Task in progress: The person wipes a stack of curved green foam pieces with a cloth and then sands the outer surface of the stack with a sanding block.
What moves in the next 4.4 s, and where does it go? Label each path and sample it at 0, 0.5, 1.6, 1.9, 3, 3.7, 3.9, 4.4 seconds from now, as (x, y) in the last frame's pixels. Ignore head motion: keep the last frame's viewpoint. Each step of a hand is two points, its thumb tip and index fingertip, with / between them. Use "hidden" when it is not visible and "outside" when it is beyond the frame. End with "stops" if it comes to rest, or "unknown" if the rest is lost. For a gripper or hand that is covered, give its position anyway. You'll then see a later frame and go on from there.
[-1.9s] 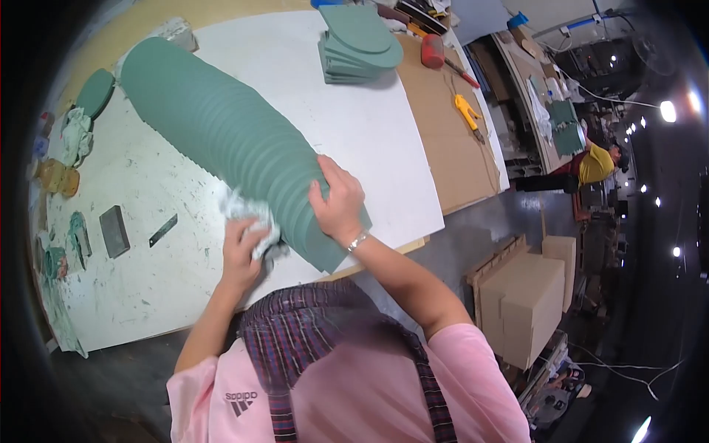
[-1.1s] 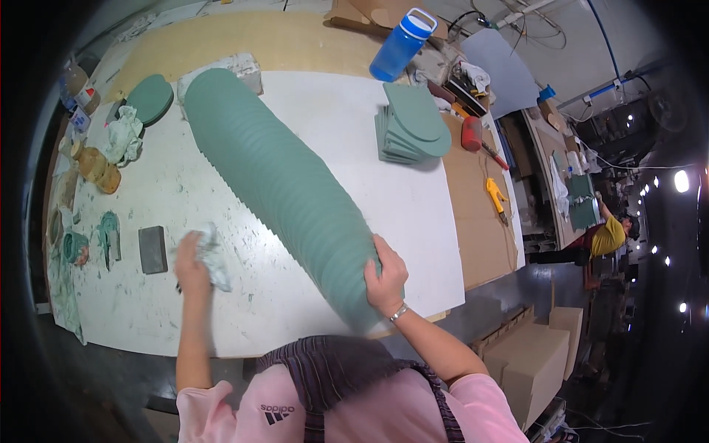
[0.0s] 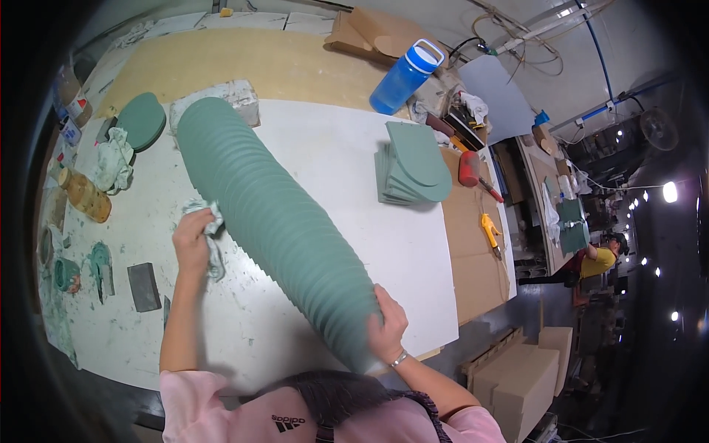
green-stained white wiping cloth: (208, 229) (206, 225) (199, 235) stops
blue water bottle: (400, 84) (400, 84) (400, 84) (400, 84) (407, 88) (519, 208) (480, 316) (430, 410)
blue and white bottle lid with handle: (424, 56) (424, 56) (424, 56) (424, 56) (429, 65) (577, 177) (576, 302) outside
left hand: (195, 225)/(207, 204) (210, 232)/(202, 208) (334, 288)/(332, 267) (349, 295)/(358, 275) (364, 304)/(363, 287) (469, 305)/(467, 257) (480, 374)/(472, 291) (433, 437)/(427, 405)
right hand: (378, 313)/(380, 287) (376, 312)/(383, 287) (425, 319)/(432, 311) (486, 253)/(491, 246) (440, 56)/(440, 57) (593, 157)/(598, 163) (611, 291)/(608, 262) outside

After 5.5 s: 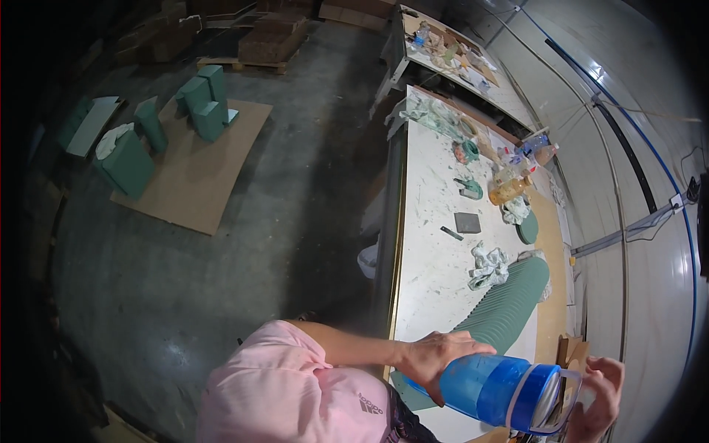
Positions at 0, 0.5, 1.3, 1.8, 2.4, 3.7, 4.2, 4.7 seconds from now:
blue water bottle: (474, 387) (465, 379) (448, 353) (442, 399) (479, 394) (495, 385) stops
blue and white bottle lid with handle: (539, 399) (535, 393) (583, 435) outside outside outside stops
left hand: (443, 399)/(493, 349) (431, 392)/(477, 346) (473, 344)/(485, 339) (492, 370)/(525, 354) (529, 384)/(567, 358) (544, 378)/(579, 357) stops
right hand: (584, 395)/(591, 376) (548, 408)/(556, 399) (581, 422)/(577, 422) (546, 434)/(536, 436) (536, 434)/(527, 437) (531, 437)/(522, 439) unknown

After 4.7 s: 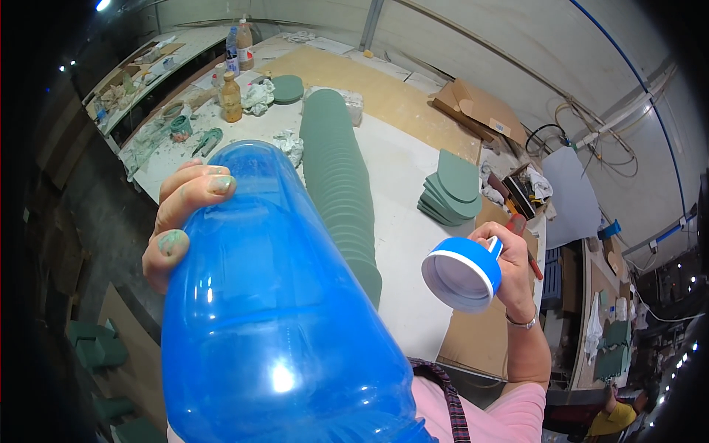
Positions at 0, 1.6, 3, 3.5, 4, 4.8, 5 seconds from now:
blue water bottle: (273, 305) (278, 309) (279, 310) (276, 311) (273, 312) (351, 285) (355, 288)
blue and white bottle lid with handle: (462, 272) (465, 277) (467, 278) (468, 281) (470, 279) (472, 250) (419, 273)
right hand: (475, 237)/(472, 248) (478, 243)/(475, 253) (480, 245)/(477, 254) (482, 248)/(478, 256) (483, 244)/(480, 253) (501, 209)/(505, 219) (465, 250)/(463, 238)

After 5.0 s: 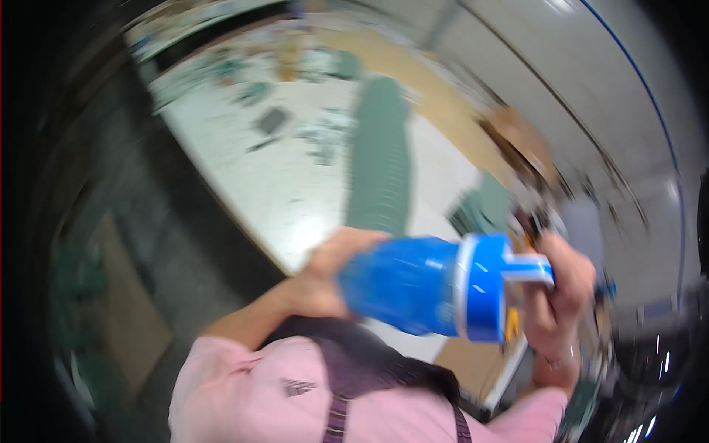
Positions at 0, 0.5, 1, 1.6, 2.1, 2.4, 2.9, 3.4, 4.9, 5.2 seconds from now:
blue water bottle: (401, 285) (382, 285) (351, 258) (361, 274) (380, 285) (374, 264) (408, 326) (417, 342) (437, 365) (435, 313)
blue and white bottle lid with handle: (484, 287) (387, 305) (352, 258) (358, 285) (400, 290) (426, 251) (388, 389) (420, 402) hidden (535, 319)
left hand: (374, 317)/(384, 242) (339, 336)/(337, 254) (319, 314)/(285, 240) (321, 327)/(300, 249) (341, 327)/(325, 256) (347, 306)/(318, 242) (349, 367)/(388, 289) (358, 378)/(408, 313) (441, 397)/(474, 372) (437, 337)/(464, 303)
right hand: (528, 276)/(532, 267) (419, 322)/(424, 282) (390, 157)/(392, 175) (439, 266)/(390, 244) (438, 275)/(432, 249) (457, 213)/(457, 223) outside/(448, 386) outside/(483, 422) (532, 378)/(544, 376) (515, 334)/(540, 334)

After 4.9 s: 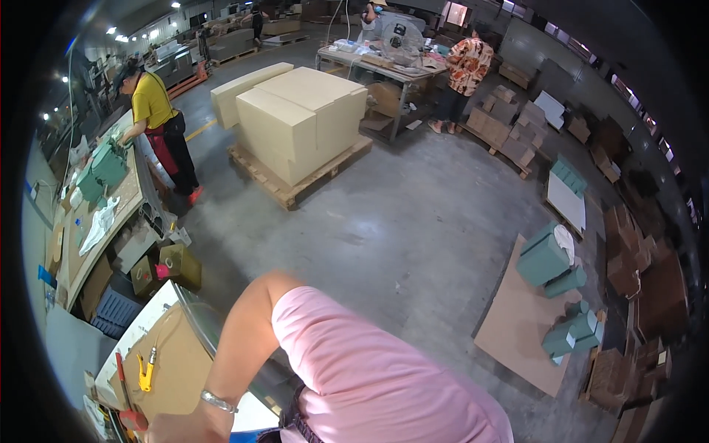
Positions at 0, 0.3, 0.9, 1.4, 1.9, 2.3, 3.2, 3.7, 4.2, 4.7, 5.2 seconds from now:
blue water bottle: (249, 437) outside hidden hidden hidden hidden hidden hidden hidden hidden hidden
left hand: (246, 417)/(203, 407) outside outside outside outside outside outside outside unknown

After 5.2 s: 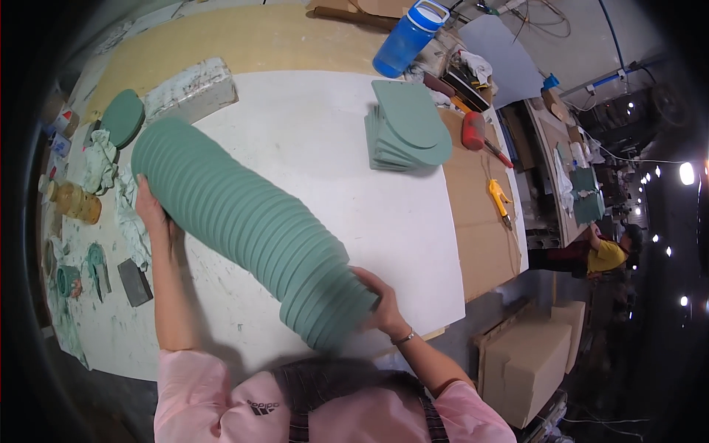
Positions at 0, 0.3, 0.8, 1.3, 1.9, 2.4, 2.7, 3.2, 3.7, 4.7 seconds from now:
long stack of curved green foam pieces: (246, 221) (258, 224) (277, 209) (258, 210) (238, 199) (252, 201) (258, 200) (252, 195) (260, 197) (254, 206)
left hand: (141, 172)/(156, 166) (173, 126)/(165, 138) (239, 101)/(210, 102) (225, 100)/(199, 102) (155, 181)/(151, 169) (205, 150)/(196, 105) (259, 117)/(257, 80) (214, 221)/(195, 187) (247, 170)/(238, 138) (236, 222)/(210, 183)
right hand: (352, 331)/(353, 268) (354, 316)/(352, 257) (380, 257)/(367, 243) (346, 270)/(336, 254) (331, 278)/(345, 249) (343, 285)/(354, 240) (344, 287)/(353, 242) (347, 211)/(349, 184) (306, 128)/(306, 120) (316, 223)/(320, 216)

